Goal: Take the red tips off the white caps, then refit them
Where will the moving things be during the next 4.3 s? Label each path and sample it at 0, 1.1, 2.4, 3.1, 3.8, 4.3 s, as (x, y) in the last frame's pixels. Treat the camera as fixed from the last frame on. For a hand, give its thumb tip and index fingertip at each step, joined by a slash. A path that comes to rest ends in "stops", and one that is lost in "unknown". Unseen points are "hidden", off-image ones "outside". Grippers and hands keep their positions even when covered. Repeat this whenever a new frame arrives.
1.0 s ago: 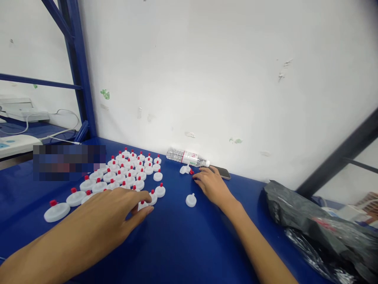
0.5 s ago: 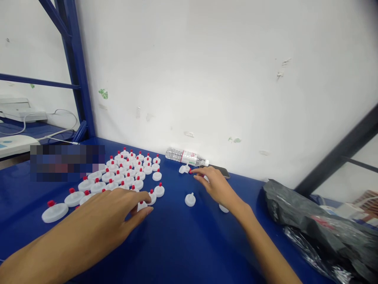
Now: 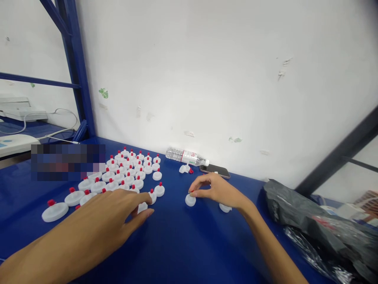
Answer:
white spouted cap: (190, 200) (191, 207) (166, 184) stops
white spouted cap: (182, 169) (182, 169) (182, 169) (183, 177) (183, 200) (183, 200)
small red tip: (190, 192) (193, 198) (167, 178) stops
left hand: (150, 210)/(150, 212) (151, 209)/(152, 210) (149, 210)/(151, 208) (147, 215)/(151, 207) stops
right hand: (189, 195)/(190, 195) (192, 203)/(191, 200) (191, 193)/(185, 197) (182, 180)/(183, 173) (193, 173)/(192, 167) (192, 180)/(187, 181)

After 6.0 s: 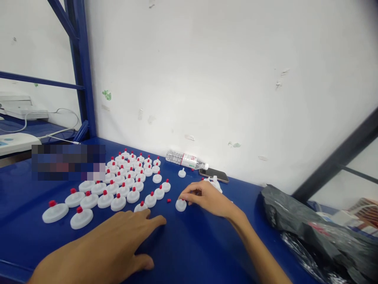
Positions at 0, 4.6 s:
white spouted cap: (181, 205) (180, 227)
small red tip: (183, 199) (184, 211)
right hand: (182, 196)/(179, 202) (180, 215)/(182, 212)

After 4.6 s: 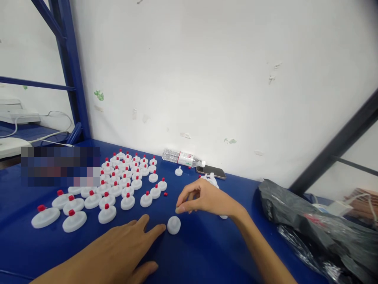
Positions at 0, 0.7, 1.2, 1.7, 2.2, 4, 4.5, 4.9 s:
white spouted cap: (174, 226) (171, 227) (181, 196) (176, 190) (168, 181) stops
white spouted cap: (178, 172) (178, 172) (178, 172) (178, 172) (178, 172) (178, 172) (178, 172) (158, 211)
small red tip: (177, 210) (170, 220) (182, 189) (178, 184) (170, 175) stops
small red tip: (165, 194) (165, 194) (165, 194) (165, 194) (165, 194) (167, 190) (160, 203) (157, 202)
right hand: (174, 214)/(177, 211) (169, 226)/(167, 224) (179, 192)/(176, 191) (177, 187)/(185, 199) (178, 190)/(172, 183) (166, 194)/(165, 195) (160, 202)/(155, 205) (159, 202)/(153, 203)

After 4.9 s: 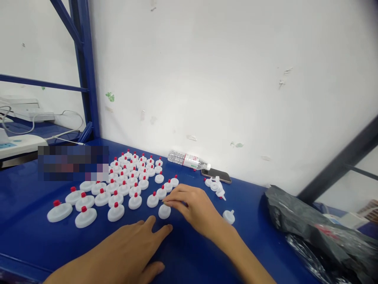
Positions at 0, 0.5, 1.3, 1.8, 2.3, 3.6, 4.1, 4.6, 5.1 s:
white spouted cap: (164, 211) (177, 200) (184, 188) (178, 179) (174, 177) stops
white spouted cap: hidden hidden hidden hidden hidden (226, 187) (198, 190) (180, 222) (175, 232)
small red tip: (165, 203) (176, 193) (179, 181) (180, 174) (176, 171) stops
left hand: (150, 260)/(170, 229) (150, 260)/(170, 229) (152, 258)/(171, 229) (155, 256)/(172, 228) (154, 254)/(171, 226) (154, 256)/(172, 227) (164, 232)/(178, 201) (180, 220)/(187, 224) (172, 218)/(172, 234)
right hand: (166, 202)/(160, 203) (177, 194)/(173, 195) (184, 191)/(184, 195) (190, 194)/(183, 190) (215, 175)/(212, 176) (231, 185)/(225, 184) (199, 186)/(194, 185) (181, 218)/(175, 205) (227, 188)/(228, 190)

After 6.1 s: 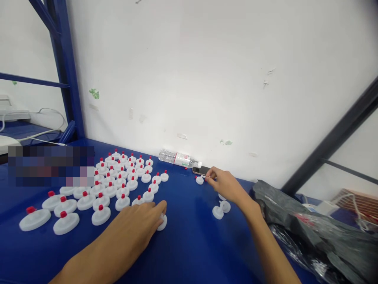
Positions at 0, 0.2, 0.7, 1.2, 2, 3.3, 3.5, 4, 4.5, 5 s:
white spouted cap: (161, 222) (161, 219) (160, 221) (162, 216) (158, 196) stops
small red tip: (205, 177) (184, 180) (160, 213) (163, 208) (159, 189) hidden hidden (157, 190) stops
left hand: (155, 215)/(159, 222) (157, 212)/(157, 216) (143, 249)/(151, 228) (141, 251)/(152, 224) (141, 250)/(157, 221) (143, 250)/(158, 220) (143, 252)/(160, 222) (142, 251)/(162, 221) (144, 251)/(158, 219) (145, 250)/(158, 218)
right hand: (208, 178)/(206, 180) (184, 181)/(185, 183) (156, 217)/(160, 214) (161, 211)/(162, 209) (160, 191)/(155, 190) (164, 186)/(160, 186) (159, 189)/(150, 187) (156, 192)/(150, 186) (199, 168)/(198, 174) (216, 189)/(215, 186)

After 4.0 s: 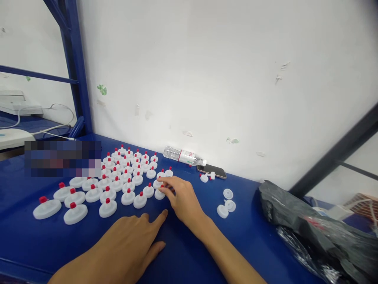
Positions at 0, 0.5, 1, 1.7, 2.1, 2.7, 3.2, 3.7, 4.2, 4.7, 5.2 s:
white spouted cap: (228, 193) (226, 193) (224, 193) (185, 192) (185, 192) (185, 192) (185, 192) (185, 192) (184, 191) (172, 189) (168, 187)
small red tip: hidden hidden hidden hidden (214, 177) (215, 180) (215, 180) (187, 183) (184, 184) (175, 183) (169, 180)
right hand: (160, 188)/(154, 181) (204, 165)/(203, 171) (220, 187)/(219, 185) (204, 172)/(201, 176) (214, 178)/(210, 175) (218, 179)/(216, 180) (217, 179)/(215, 181) (188, 181)/(184, 184) (183, 186)/(179, 185) (181, 178)/(176, 170) (216, 176)/(220, 181)

